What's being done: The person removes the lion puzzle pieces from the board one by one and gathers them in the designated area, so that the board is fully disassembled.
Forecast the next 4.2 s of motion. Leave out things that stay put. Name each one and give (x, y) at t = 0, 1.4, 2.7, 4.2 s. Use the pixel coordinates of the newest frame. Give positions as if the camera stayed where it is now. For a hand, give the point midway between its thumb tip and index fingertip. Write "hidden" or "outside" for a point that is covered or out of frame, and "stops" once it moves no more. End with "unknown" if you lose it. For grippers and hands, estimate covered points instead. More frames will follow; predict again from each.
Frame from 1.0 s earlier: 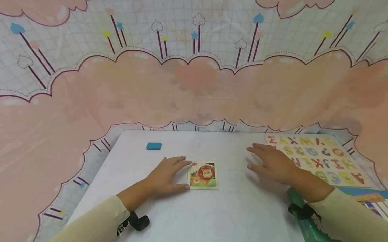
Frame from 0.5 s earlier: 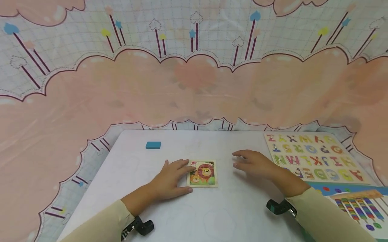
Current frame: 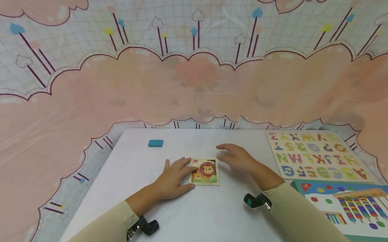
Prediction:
right hand: (213, 152) (194, 160) (194, 160) (193, 155)

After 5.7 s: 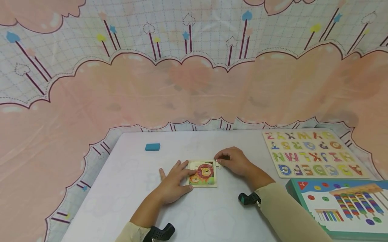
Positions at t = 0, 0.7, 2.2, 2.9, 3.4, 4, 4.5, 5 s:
right hand: (212, 160) (214, 160) (202, 157) (195, 164) stops

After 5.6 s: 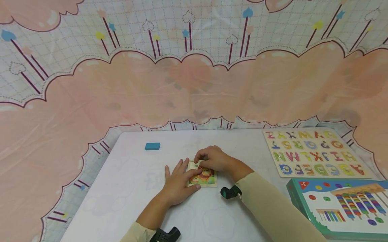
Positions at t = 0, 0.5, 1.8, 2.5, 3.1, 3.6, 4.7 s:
cream puzzle piece with red mane: (199, 163) (202, 160) (225, 158) (230, 161) stops
left hand: (197, 177) (197, 178) (197, 177) (197, 177) (197, 177) (199, 178) (206, 178)
right hand: (193, 164) (197, 159) (220, 157) (224, 160) (225, 157) (224, 153) (201, 165)

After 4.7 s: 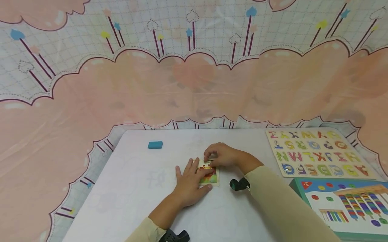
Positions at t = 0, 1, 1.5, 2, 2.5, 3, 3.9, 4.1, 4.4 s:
dark green and red corner puzzle piece: (211, 162) (212, 163) (211, 163) (211, 163) (210, 161) (215, 158) (236, 156) (241, 158) (244, 159)
right hand: (203, 164) (206, 166) (206, 165) (206, 165) (204, 162) (209, 157) (230, 154) (235, 155) (238, 157)

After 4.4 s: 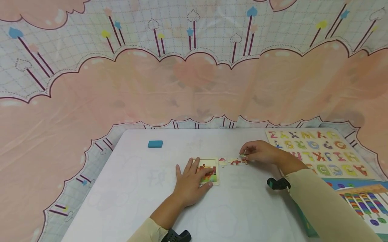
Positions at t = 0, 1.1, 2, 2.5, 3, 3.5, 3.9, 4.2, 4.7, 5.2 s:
left hand: (208, 175) (208, 176) (207, 177) (196, 178) (189, 180) (188, 179) (187, 177) (187, 174) stops
right hand: (238, 157) (240, 159) (239, 149) (228, 150) (201, 157) (190, 167) stops

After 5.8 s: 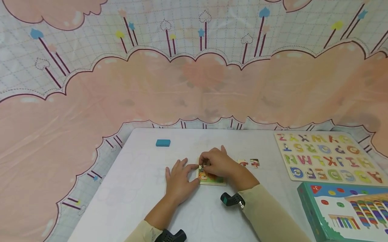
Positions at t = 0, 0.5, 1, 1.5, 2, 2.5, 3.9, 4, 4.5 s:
green and orange lion cub puzzle piece: (202, 167) (202, 168) (202, 168) (201, 166) (214, 166) (230, 168) (233, 174) stops
right hand: (198, 167) (197, 168) (198, 168) (198, 164) (209, 161) (226, 166) (223, 162) (220, 161) (204, 168)

